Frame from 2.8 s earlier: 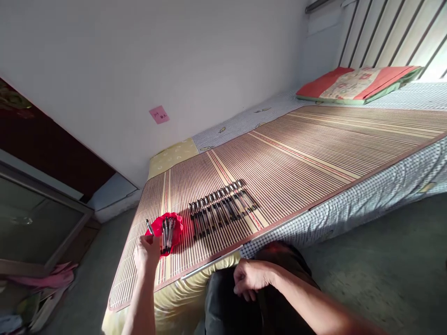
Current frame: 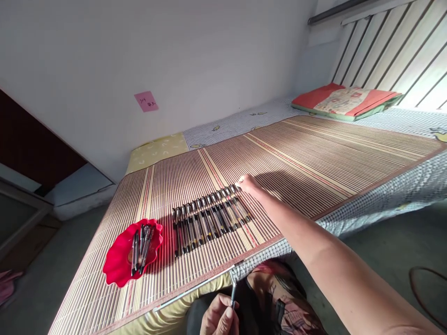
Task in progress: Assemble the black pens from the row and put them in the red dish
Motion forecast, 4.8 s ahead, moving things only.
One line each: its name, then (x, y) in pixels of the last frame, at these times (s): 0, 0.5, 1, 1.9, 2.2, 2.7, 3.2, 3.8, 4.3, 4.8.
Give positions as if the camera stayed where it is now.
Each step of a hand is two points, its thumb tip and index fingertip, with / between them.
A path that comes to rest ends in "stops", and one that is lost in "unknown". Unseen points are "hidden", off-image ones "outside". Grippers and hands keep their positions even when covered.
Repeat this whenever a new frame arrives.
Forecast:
black gel pen: hidden hidden hidden (220, 290) (218, 296) (227, 310) (230, 334) (230, 332) (237, 328) (244, 326)
right hand: (236, 185)/(238, 186) (238, 185)/(237, 186) (238, 186)/(238, 187) (227, 223)/(227, 228) (213, 284)/(219, 286) (220, 294)/(228, 299) (225, 303)/(227, 312) (227, 304)/(225, 320) (235, 289)/(231, 286) (247, 271)/(242, 269)

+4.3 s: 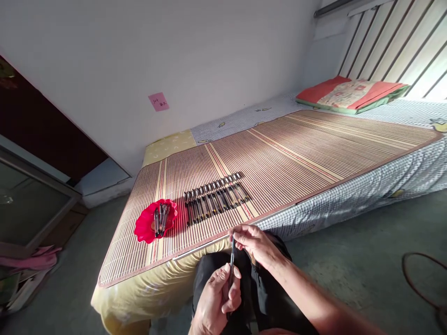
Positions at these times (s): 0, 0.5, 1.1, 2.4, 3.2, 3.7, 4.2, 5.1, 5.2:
black gel pen: (232, 262) (236, 261) (236, 261) (233, 266) (234, 263) (223, 252) (224, 251) (233, 247) (233, 247)
thin pen refill: hidden hidden hidden (234, 250) (251, 218) (239, 239) (239, 241) (238, 251) (238, 251)
left hand: (229, 264)/(238, 275) (234, 260)/(243, 274) (234, 263)/(242, 273) (234, 254)/(240, 262) (234, 256)/(240, 271) (236, 253)/(234, 261) (237, 255)/(235, 258) (236, 250)/(244, 256) (237, 251)/(243, 256)
right hand: (231, 236)/(229, 239) (239, 225)/(237, 227) (240, 225)/(238, 227) (228, 240)/(229, 248) (254, 199)/(256, 199) (241, 219)/(238, 220) (242, 222)/(237, 223) (228, 230)/(236, 231) (229, 229)/(236, 231)

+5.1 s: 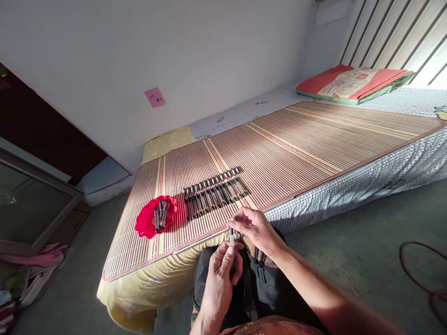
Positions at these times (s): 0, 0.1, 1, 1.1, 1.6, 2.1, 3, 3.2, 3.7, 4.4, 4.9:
black gel pen: (231, 240) (231, 240) (229, 238) (228, 237) (227, 235) (230, 237) (256, 179) (259, 177) (236, 177) (222, 190) (214, 178)
thin pen refill: (236, 244) (236, 244) (236, 253) (235, 252) (233, 237) (239, 249) (248, 179) (249, 179) (239, 180) (227, 195) (218, 180)
left hand: (234, 243)/(243, 249) (235, 244)/(241, 248) (235, 245)/(238, 247) (234, 244)/(239, 249) (234, 244)/(235, 252) (239, 241)/(242, 250) (217, 245)/(219, 247) (232, 220)/(234, 223) (246, 177)/(243, 182) (228, 194)/(226, 198) (221, 178)/(223, 184)
right hand: (225, 224)/(234, 224) (226, 223)/(234, 225) (226, 227)/(230, 230) (225, 227)/(230, 230) (231, 221)/(233, 231) (226, 222)/(230, 231) (244, 170)/(247, 171) (248, 169)/(251, 169) (233, 172)/(235, 171) (219, 178)/(221, 182) (216, 170)/(217, 175)

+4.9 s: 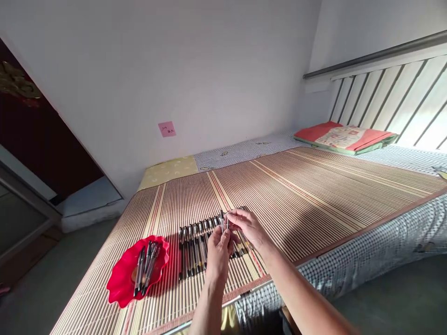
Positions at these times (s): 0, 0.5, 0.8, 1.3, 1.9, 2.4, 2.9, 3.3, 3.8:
black gel pen: (223, 223) (223, 225) (223, 225) (232, 228) (259, 231) (259, 231) (259, 233) stops
thin pen refill: (228, 226) (228, 226) (226, 227) (233, 232) (255, 230) (255, 231) (255, 232) stops
left hand: (232, 226)/(232, 232) (231, 227)/(230, 234) (230, 229)/(229, 239) (239, 234)/(239, 242) (248, 243)/(252, 247) (257, 250)/(262, 255) stops
right hand: (226, 215)/(226, 219) (227, 220)/(226, 227) (224, 224)/(226, 231) (228, 223)/(235, 229) (252, 219)/(259, 224) (253, 221)/(252, 224) (255, 223)/(252, 224) (255, 226)/(255, 227) (253, 228)/(259, 231)

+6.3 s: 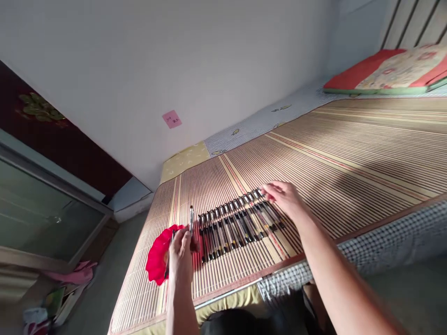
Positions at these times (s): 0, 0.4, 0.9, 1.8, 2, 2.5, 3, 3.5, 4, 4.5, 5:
black gel pen: (179, 227) (236, 210) (233, 211) (225, 213) (226, 212) (232, 212) (234, 216) (236, 217) (237, 227) (238, 227) (229, 220)
clear and black pen cap: hidden (240, 197) (290, 177) (269, 187) (268, 187) (266, 188) stops
right hand: (266, 184)/(267, 190) (235, 204)/(239, 211) (278, 177)/(283, 183) (268, 188)/(269, 188) (267, 188)/(268, 188) (239, 193)/(242, 199) (231, 200)/(236, 204) (233, 205)/(236, 207) (234, 206)/(236, 209) (236, 204)/(237, 206) (259, 179)/(261, 179)

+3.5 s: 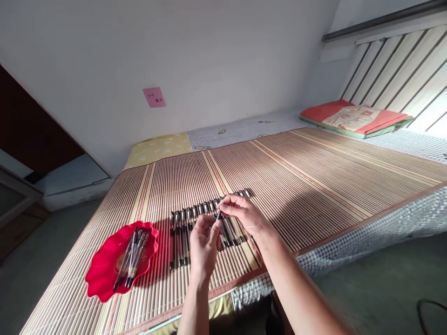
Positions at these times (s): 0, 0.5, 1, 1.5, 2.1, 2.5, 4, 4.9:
black gel pen: (217, 221) (218, 232) (218, 232) (208, 223) (204, 216) (228, 206) (262, 212) (259, 213)
thin pen refill: hidden hidden hidden (234, 205) (216, 215) (231, 210) (253, 202) (250, 203)
left hand: (221, 219)/(217, 226) (219, 219)/(222, 231) (221, 220)/(225, 230) (210, 217)/(211, 227) (207, 215)/(209, 225) (215, 215)/(220, 226) (218, 219)/(221, 224) (221, 219)/(221, 225)
right hand: (218, 207)/(219, 209) (219, 209)/(218, 212) (221, 206)/(220, 209) (247, 183)/(248, 183) (209, 206)/(210, 208) (223, 203)/(223, 206) (258, 207)/(255, 205) (260, 204)/(256, 208)

